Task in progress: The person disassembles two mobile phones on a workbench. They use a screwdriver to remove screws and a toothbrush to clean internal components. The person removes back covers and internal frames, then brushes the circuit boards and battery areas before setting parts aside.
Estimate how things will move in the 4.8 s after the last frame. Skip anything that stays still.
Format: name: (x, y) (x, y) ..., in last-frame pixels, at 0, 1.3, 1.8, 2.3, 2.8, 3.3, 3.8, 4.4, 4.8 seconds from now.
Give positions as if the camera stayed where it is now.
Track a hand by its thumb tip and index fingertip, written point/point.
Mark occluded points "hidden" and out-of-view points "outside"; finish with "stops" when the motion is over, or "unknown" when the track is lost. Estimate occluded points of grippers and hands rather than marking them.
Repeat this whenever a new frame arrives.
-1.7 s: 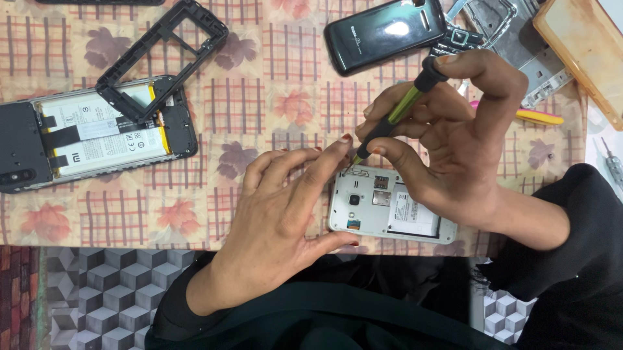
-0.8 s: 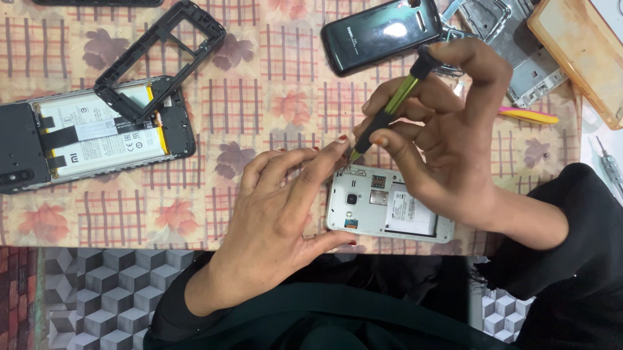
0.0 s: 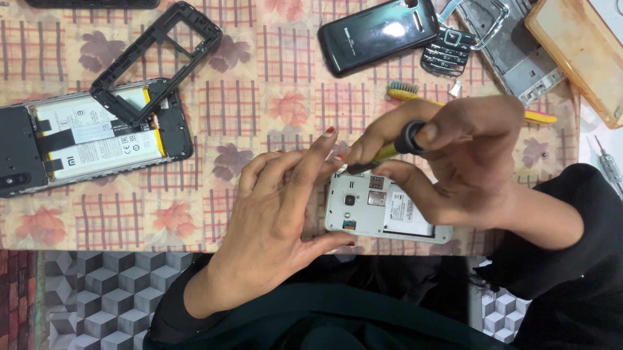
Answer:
black and green screwdriver: (386, 153) (407, 182) (406, 190) (403, 187) (400, 187) (403, 175) (403, 177) (407, 177) (455, 114)
white phone midframe: (388, 205) (373, 201) (373, 201) (373, 201) (379, 211) stops
left hand: (355, 247)/(327, 133) (329, 319)/(330, 309) (338, 343)/(344, 344) (357, 324)/(379, 318) (359, 252)/(328, 157) (354, 251)/(324, 153) (354, 251)/(323, 153) (353, 251)/(322, 152) (346, 251)/(322, 158)
right hand: (381, 170)/(427, 136) (396, 199)/(433, 178) (408, 202)/(425, 189) (401, 208)/(436, 182) (388, 196)/(453, 166) (399, 189)/(455, 149) (402, 186)/(456, 153) (415, 182)/(471, 157) (458, 132)/(502, 81)

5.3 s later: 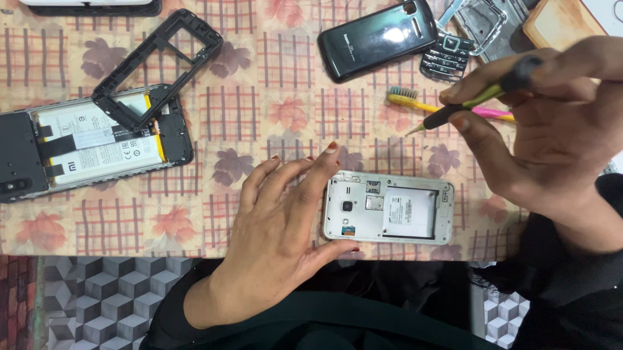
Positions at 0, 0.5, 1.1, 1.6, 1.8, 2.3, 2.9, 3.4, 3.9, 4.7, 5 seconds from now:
black and green screwdriver: (475, 100) (472, 100) (439, 144) (437, 102) (449, 85) (407, 228) (400, 241) (409, 252) (419, 244) (414, 252) (415, 254)
white phone midframe: (388, 208) (388, 207) (370, 226) (378, 216) (390, 208) (403, 203) stops
left hand: (352, 252)/(327, 160) (351, 254)/(328, 160) (329, 265)/(324, 187) (343, 259)/(335, 176) (359, 252)/(345, 174) (371, 252)/(356, 171) (374, 255)/(357, 172) (373, 255)/(355, 170) (374, 255)/(355, 170) (371, 253)/(356, 170) (368, 254)/(354, 171)
right hand: (465, 118)/(521, 64) (463, 117)/(528, 63) (430, 187)/(424, 171) (429, 151)/(423, 137) (467, 124)/(431, 126) (424, 251)/(439, 220) (392, 268)/(427, 239) (420, 273)/(441, 253) (400, 267)/(434, 256) (431, 280)/(458, 259) (397, 275)/(460, 254)

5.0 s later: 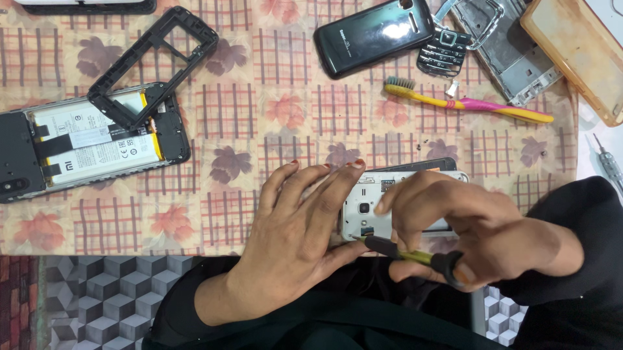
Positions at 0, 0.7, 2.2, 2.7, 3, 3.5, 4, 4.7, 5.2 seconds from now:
black and green screwdriver: (411, 255) (422, 234) (433, 216) (460, 204) (439, 125) (444, 104) (439, 123) (431, 132) (437, 146)
white phone midframe: (404, 204) (405, 202) (403, 203) (399, 203) (401, 206) (400, 203) (393, 198) (389, 204) (385, 210)
left hand: (366, 255)/(350, 171) (366, 252)/(356, 177) (358, 246)/(352, 233) (357, 252)/(370, 216) (374, 267)/(370, 185) (366, 248)/(347, 168) (354, 242)/(350, 173) (362, 231)/(347, 170) (364, 241)/(349, 171)
right hand: (392, 277)/(456, 255) (408, 264)/(424, 249) (370, 256)/(368, 238) (387, 224)/(384, 215) (388, 173)/(392, 166) (423, 149)/(422, 132) (417, 192)/(414, 164) (406, 201)/(403, 165) (411, 203)/(415, 173)

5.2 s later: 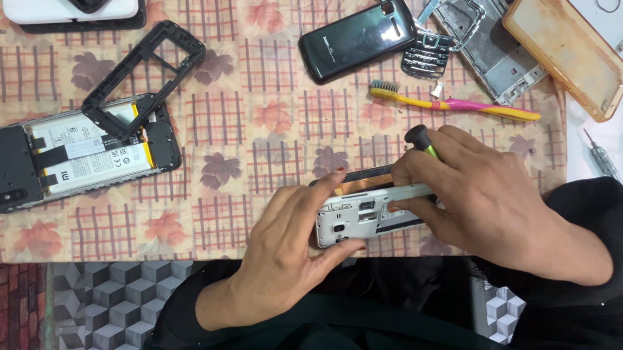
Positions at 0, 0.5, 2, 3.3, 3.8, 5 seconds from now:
black and green screwdriver: (427, 149) (422, 158) (426, 143) (417, 120) (455, 92) (575, 50)
white phone midframe: (378, 214) (377, 215) (346, 183) (359, 194) (394, 185) (519, 35)
black phone chassis with blue motherboard: hidden hidden (344, 159) (352, 162) (355, 165) (359, 178)
left hand: (357, 245)/(338, 176) (357, 236)/(338, 197) (316, 206)/(286, 169) (332, 216)/(301, 175) (335, 233)/(308, 174) (341, 242)/(316, 170)
right hand: (404, 206)/(407, 176) (410, 205)/(406, 177) (384, 192)/(394, 138) (380, 175)/(407, 146) (437, 146)/(448, 122) (578, 19)/(565, 21)

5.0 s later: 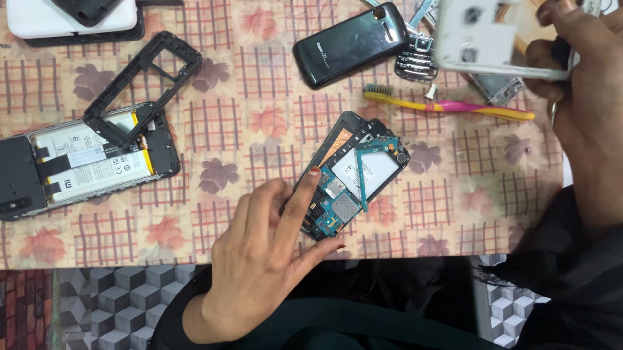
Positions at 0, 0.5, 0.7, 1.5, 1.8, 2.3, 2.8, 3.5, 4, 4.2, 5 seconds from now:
black and green screwdriver: (563, 47) (562, 15) (525, 46) (391, 160) (416, 141) (419, 137) (406, 159) (408, 172) (424, 143) (422, 147) (409, 170)
white phone midframe: (506, 34) (473, 37) (469, 44) stops
black phone chassis with blue motherboard: (352, 182) (352, 181) (347, 185) (355, 201) (354, 178) (353, 179) (347, 203) (347, 190) (349, 182) (347, 181) (352, 193)
L-shaped blue circuit board: (362, 153) (364, 154) (360, 159) (377, 185) (373, 184) (367, 182) (360, 180) (368, 174) (384, 146) (405, 151) (406, 186)
left hand: (338, 246)/(309, 175) (321, 237)/(311, 181) (313, 233)/(305, 183) (319, 240)/(311, 201) (299, 212)/(301, 179) (297, 215)/(288, 175) (315, 238)/(307, 220) (319, 232)/(314, 213) (316, 227)/(307, 212) (311, 218)/(300, 204) (307, 212)/(298, 200)
right hand: (563, 15)/(551, 19) (527, 25)/outside (524, 39)/(571, 3) (412, 229)/(383, 145) (418, 183)/(405, 127) (416, 183)/(403, 111) (402, 205)/(385, 137) (400, 176)/(386, 150) (412, 159)/(408, 130) (409, 165)/(403, 139) (416, 182)/(388, 153)

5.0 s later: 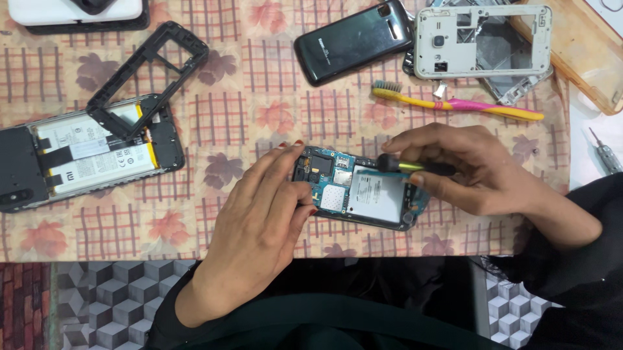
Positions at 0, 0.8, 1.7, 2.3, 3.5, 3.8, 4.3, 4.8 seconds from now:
black and green screwdriver: (413, 166) (419, 169) (428, 195) (436, 214) (415, 155) (422, 206) (409, 208) (412, 163)
black phone chassis with blue motherboard: (355, 188) (356, 188) (353, 189) (356, 194) (360, 202) (357, 200) (356, 200) (355, 206)
L-shaped blue circuit board: (411, 181) (408, 183) (416, 200) hidden (370, 142) stops
left hand: (310, 205)/(301, 193) (317, 214)/(305, 198) (314, 213)/(302, 199) (314, 213)/(302, 201) (315, 229)/(309, 207) (314, 226)/(312, 189) (315, 224)/(305, 212) (316, 240)/(306, 220)
right hand: (420, 179)/(393, 148) (411, 195)/(400, 141) (433, 211)/(413, 201) (434, 238)/(413, 225) (412, 170)/(399, 149) (413, 244)/(423, 202) (389, 233)/(417, 202) (417, 183)/(413, 158)

